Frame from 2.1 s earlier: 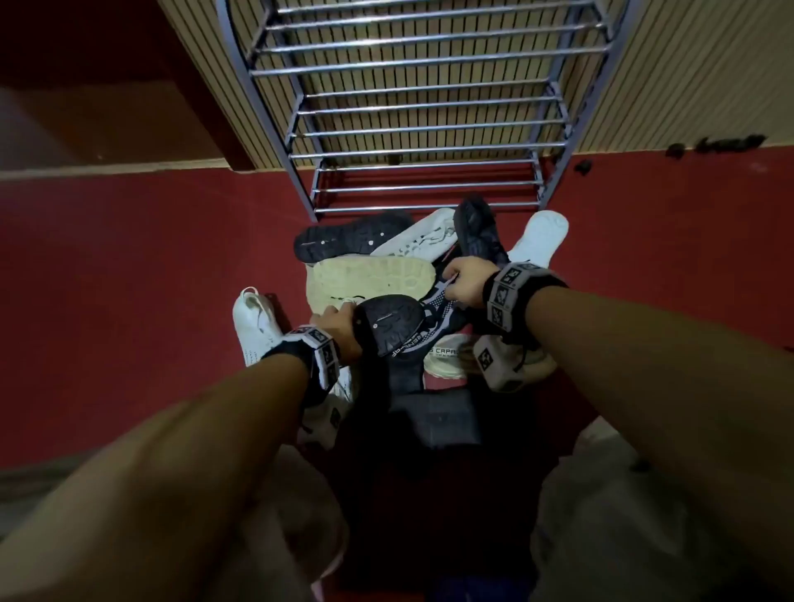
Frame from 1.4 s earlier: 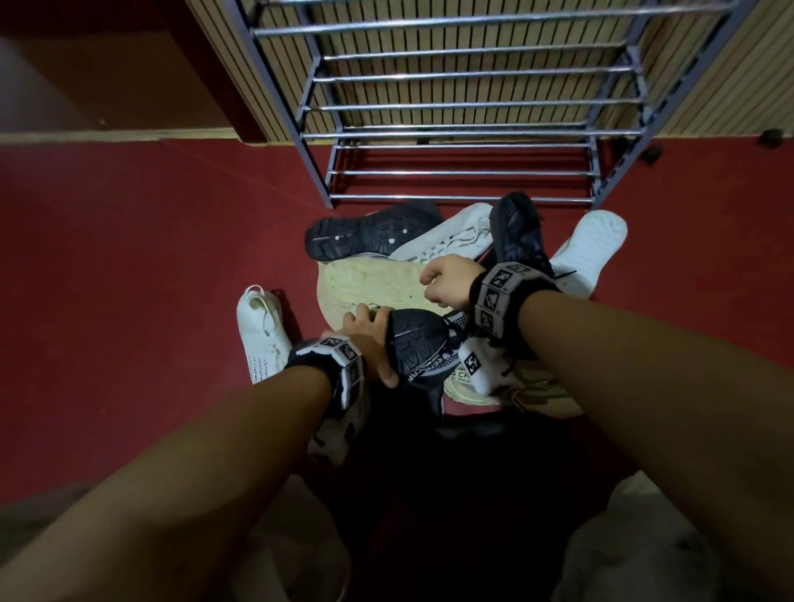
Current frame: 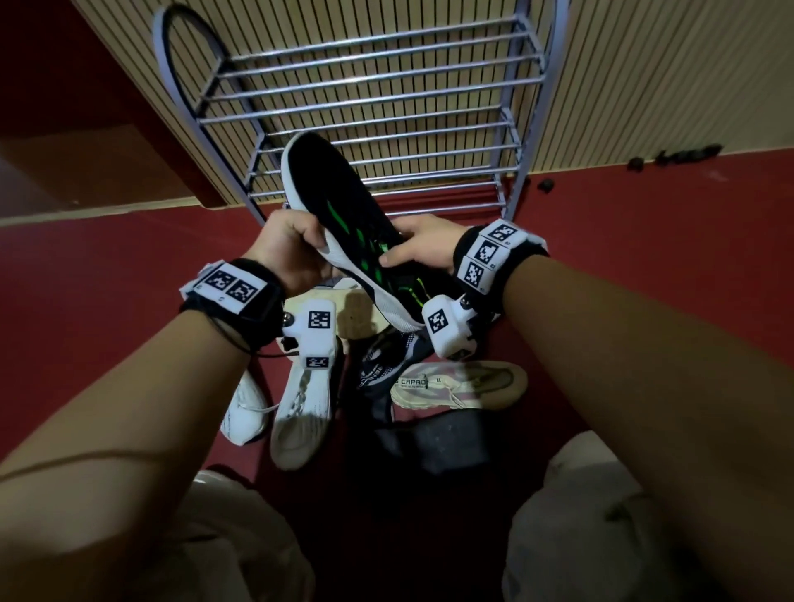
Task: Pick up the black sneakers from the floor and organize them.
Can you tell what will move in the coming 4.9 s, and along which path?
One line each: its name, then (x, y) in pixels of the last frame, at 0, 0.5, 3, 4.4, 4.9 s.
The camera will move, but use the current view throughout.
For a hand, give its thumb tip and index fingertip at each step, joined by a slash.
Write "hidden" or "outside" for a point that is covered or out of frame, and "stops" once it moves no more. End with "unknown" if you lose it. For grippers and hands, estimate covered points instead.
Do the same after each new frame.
black sneaker with green stripes: (354, 233) (473, 189) (482, 299) (430, 310) (435, 310)
black shoe with dark gray sole: (434, 443) (434, 443) (461, 423) (442, 477) (442, 477)
left hand: (323, 248)/(367, 234) (367, 217)/(372, 221) (416, 435)/(427, 407) (346, 401)/(326, 424) (366, 422)/(355, 413)
right hand: (382, 262)/(375, 238) (451, 225)/(471, 213) (498, 328)/(506, 313) (441, 336)/(448, 337) (447, 337)/(455, 335)

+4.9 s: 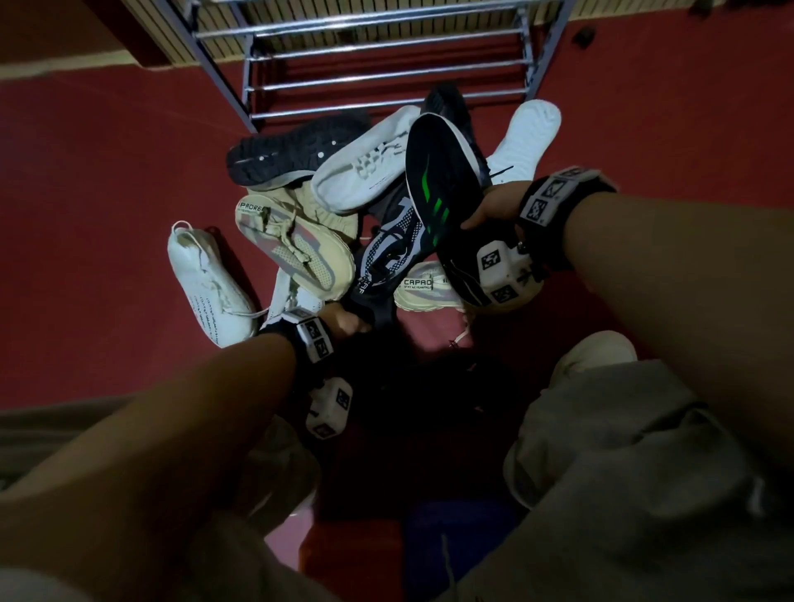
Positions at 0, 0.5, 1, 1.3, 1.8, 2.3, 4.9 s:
black sneaker with green stripes: (447, 199) (464, 178) (488, 176) (488, 171) (468, 110) (475, 130) (402, 82)
black sneaker with green stripes: (294, 150) (294, 150) (294, 150) (294, 150) (294, 150) (294, 150) (322, 188)
black sneaker with white mesh pattern: (370, 323) (399, 275) (376, 244) (408, 237) (423, 269) stops
left hand: (367, 326)/(354, 317) (389, 303)/(376, 285) (396, 269)/(398, 251) (398, 284)/(391, 261) (391, 193)/(388, 198) (392, 219)/(391, 217) (289, 194)/(298, 181)
right hand: (460, 231)/(468, 229) (474, 211)/(481, 205) (486, 212)/(500, 208) (492, 203)/(510, 197) (472, 141)/(491, 137) (478, 160)/(490, 149) (417, 109)/(414, 83)

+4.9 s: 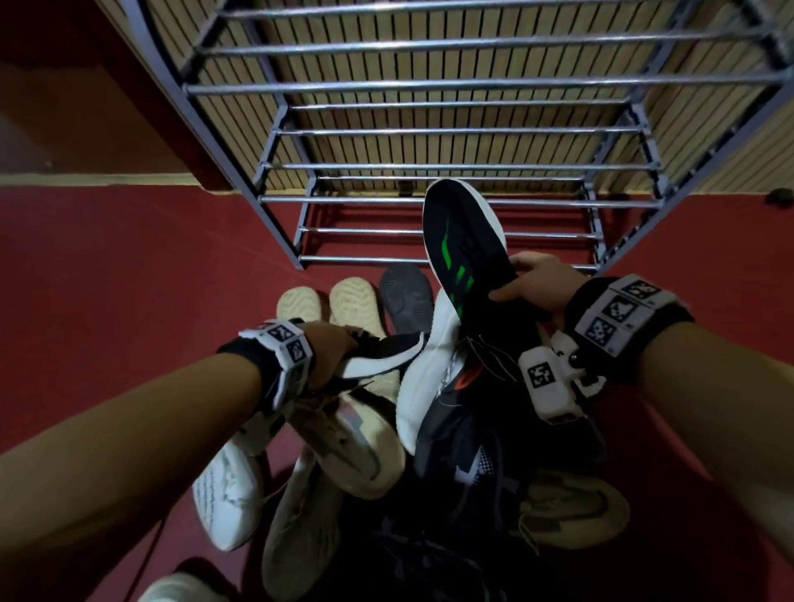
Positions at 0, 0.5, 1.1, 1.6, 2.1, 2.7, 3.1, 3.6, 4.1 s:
black sneaker with green stripes: (475, 273) (483, 274) (489, 279) (504, 296) (532, 318) (557, 330) (556, 383) (582, 355) (602, 348)
black sneaker with green stripes: (366, 356) (387, 340) hidden hidden hidden (332, 400) stops
black sneaker with red stripe: (406, 298) (406, 298) (423, 282) (430, 287) (450, 278) (499, 384) (483, 399) (465, 377) (492, 385)
left hand: (329, 371)/(340, 348) (417, 315)/(411, 323) (430, 300)/(429, 316) (424, 283)/(420, 297) (444, 279)/(432, 277) (449, 395)/(469, 375) (446, 419)/(454, 413) (455, 416)/(463, 393) (462, 417)/(468, 397)
right hand: (490, 303)/(488, 275) (498, 304)/(496, 277) (506, 312)/(503, 286) (517, 327)/(517, 302) (540, 341)/(539, 324) (561, 342)/(571, 338) (570, 397)/(579, 394) (592, 365)/(609, 364) (602, 354)/(626, 360)

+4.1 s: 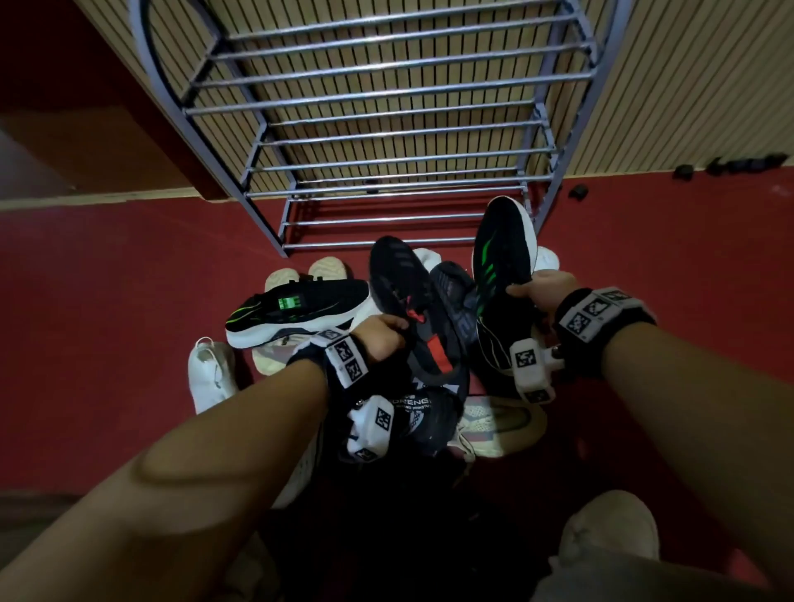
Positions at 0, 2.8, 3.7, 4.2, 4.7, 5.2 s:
black sneaker with green stripes: (504, 283) (605, 274) (737, 321) (736, 348) (731, 354) (757, 331)
black sneaker with green stripes: (296, 310) (460, 214) (665, 292) (656, 330) (663, 332) (687, 334)
black sneaker with red stripe: (416, 310) (495, 255) stops
left hand: (403, 345)/(411, 333) (431, 185)/(403, 189) (644, 320)/(623, 323) (658, 361)/(627, 363) (657, 379)/(640, 373) (680, 400)/(680, 385)
right hand: (505, 289)/(519, 289) (583, 274)/(578, 272) (719, 324)/(721, 344) (732, 367)/(730, 373) (738, 404)/(734, 404) (779, 382)/(774, 374)

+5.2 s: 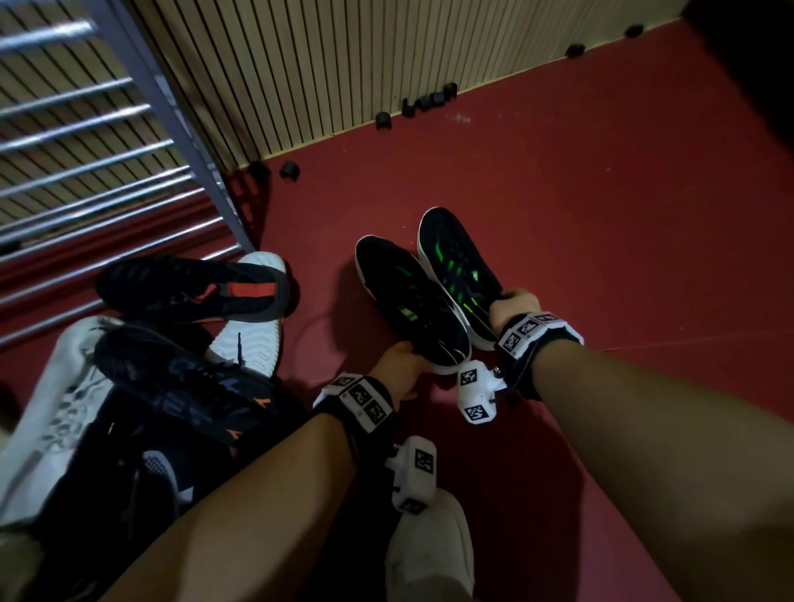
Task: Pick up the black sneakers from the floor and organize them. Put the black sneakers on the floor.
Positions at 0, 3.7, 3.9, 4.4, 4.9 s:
black sneaker with white mesh pattern: hidden outside outside (158, 546) (157, 552)
black sneaker with white mesh pattern: hidden (163, 429) (218, 439) (229, 471) (217, 484)
left hand: (432, 368)/(431, 349) (27, 545)/(30, 561) (82, 584)/outside (151, 576)/(133, 540) (147, 569)/(145, 545)
right hand: (499, 309)/(497, 298) (170, 445)/(190, 393) (230, 442)/(254, 413) (237, 470)/(256, 435) (230, 488)/(253, 449)

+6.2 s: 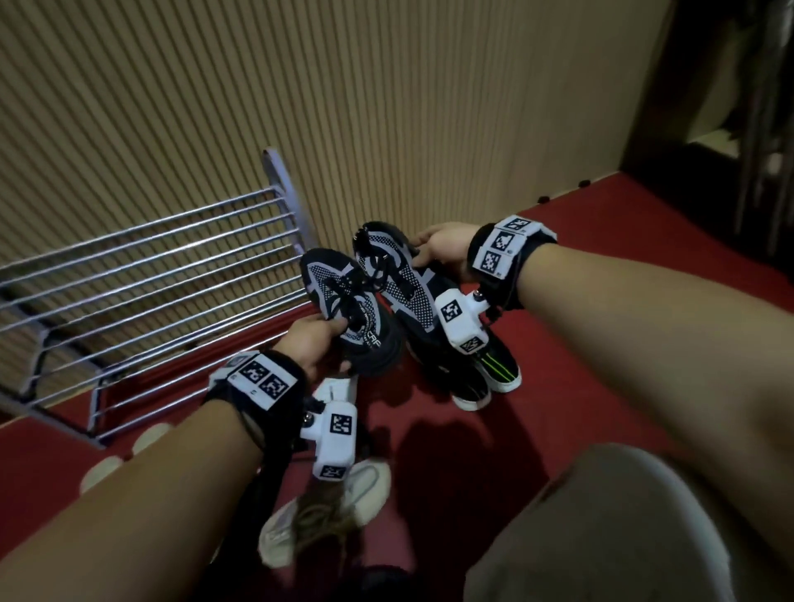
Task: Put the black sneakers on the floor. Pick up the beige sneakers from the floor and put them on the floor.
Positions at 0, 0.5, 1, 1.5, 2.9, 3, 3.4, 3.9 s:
black sneaker with white mesh pattern: (349, 310) (476, 308) (516, 326) (517, 326) (522, 332) stops
black sneaker with white mesh pattern: (403, 283) (521, 309) (547, 318) (551, 331) (546, 321) (547, 320) (535, 291) (535, 291)
left hand: (345, 323)/(349, 321) (475, 334)/(479, 321) (525, 331)/(518, 327) (529, 340)/(513, 325) (535, 360)/(537, 352) (535, 357)/(536, 346) (488, 321)/(495, 318) (363, 301)/(367, 293)
right hand: (411, 266)/(413, 254) (545, 315)/(527, 303) (571, 316)/(567, 307) (570, 337)/(569, 330) (580, 357)/(570, 345) (575, 352)/(566, 343) (542, 297)/(534, 292) (420, 245)/(417, 237)

